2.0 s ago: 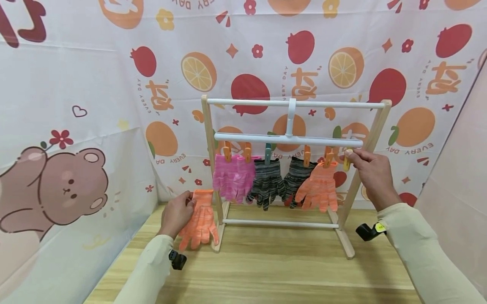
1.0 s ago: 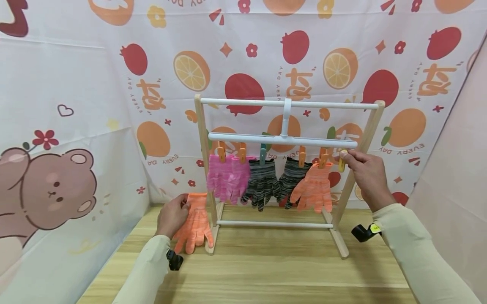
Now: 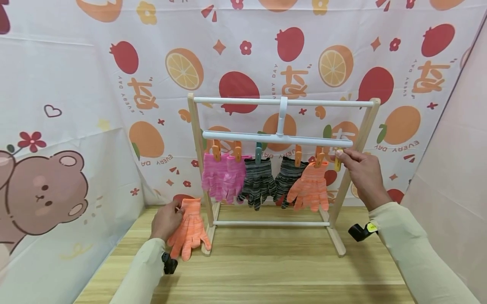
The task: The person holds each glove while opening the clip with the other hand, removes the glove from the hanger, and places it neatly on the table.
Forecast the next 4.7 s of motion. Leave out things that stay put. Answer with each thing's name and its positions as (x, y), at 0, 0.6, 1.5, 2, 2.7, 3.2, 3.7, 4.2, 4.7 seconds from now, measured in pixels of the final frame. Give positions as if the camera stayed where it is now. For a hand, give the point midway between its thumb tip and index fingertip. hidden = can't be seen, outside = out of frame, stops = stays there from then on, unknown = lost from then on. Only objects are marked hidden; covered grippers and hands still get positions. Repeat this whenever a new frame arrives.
orange knit glove: (190, 229) (191, 230) (195, 231) (195, 235) (194, 237) (195, 238) (196, 237) (196, 239) (199, 240)
left hand: (169, 211) (169, 213) (174, 213) (172, 218) (172, 221) (172, 222) (172, 223) (171, 224) (171, 219)

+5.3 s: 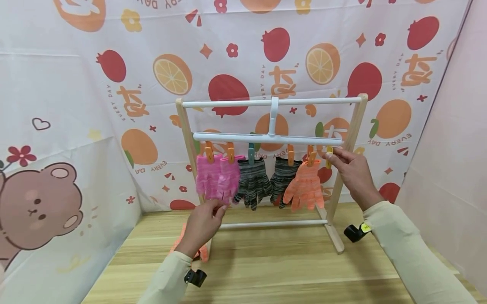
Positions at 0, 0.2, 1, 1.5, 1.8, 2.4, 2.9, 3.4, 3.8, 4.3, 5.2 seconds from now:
left hand: (214, 210) (228, 208) (271, 193) (279, 186) (281, 183) (287, 175) (291, 173) (293, 172) (294, 173) (292, 175) (287, 181)
right hand: (317, 151) (317, 151) (315, 162) (312, 162) (307, 157) (303, 153) (299, 150) (299, 145) stops

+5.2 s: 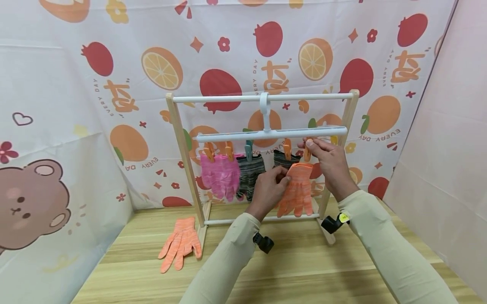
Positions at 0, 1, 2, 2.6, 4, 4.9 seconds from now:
orange knit glove: (297, 191) (288, 192) (283, 192) (279, 192) (266, 193) (259, 193)
left hand: (280, 177) (270, 178) (265, 178) (261, 179) (248, 180) (241, 182)

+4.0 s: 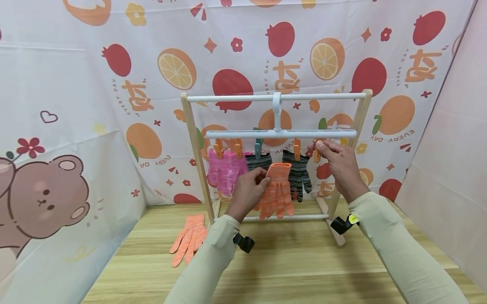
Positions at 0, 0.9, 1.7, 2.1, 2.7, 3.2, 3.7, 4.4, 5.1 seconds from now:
orange knit glove: (276, 192) (269, 191) (266, 192) (266, 193) (264, 193) (259, 193) stops
left hand: (259, 179) (251, 180) (248, 180) (247, 181) (246, 181) (241, 181) stops

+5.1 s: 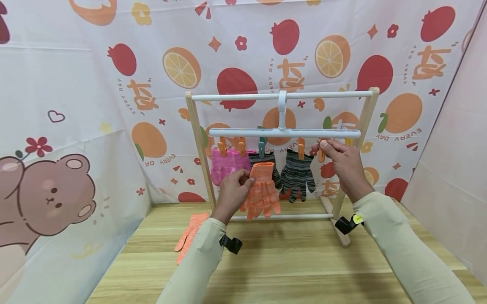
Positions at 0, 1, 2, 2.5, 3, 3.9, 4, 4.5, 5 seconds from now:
orange knit glove: (262, 191) (255, 192) (250, 192) (247, 193) (243, 194) (238, 194) (238, 195) (235, 195) (233, 195)
left hand: (242, 178) (235, 180) (230, 181) (226, 181) (223, 183) (217, 183) (217, 183) (213, 185) (211, 184)

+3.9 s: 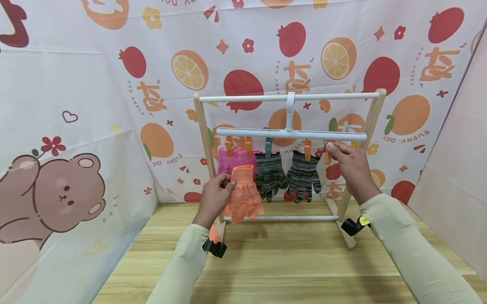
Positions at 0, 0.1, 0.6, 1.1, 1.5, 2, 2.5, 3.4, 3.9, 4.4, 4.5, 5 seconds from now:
orange knit glove: (243, 194) (243, 194) (240, 195) (238, 195) (236, 196) (235, 196) (230, 198) (223, 200) (216, 202) (209, 203) (207, 204) (203, 207)
left hand: (223, 183) (222, 183) (219, 184) (217, 184) (216, 184) (214, 184) (209, 186) (200, 189) (193, 191) (185, 192) (184, 192) (179, 196)

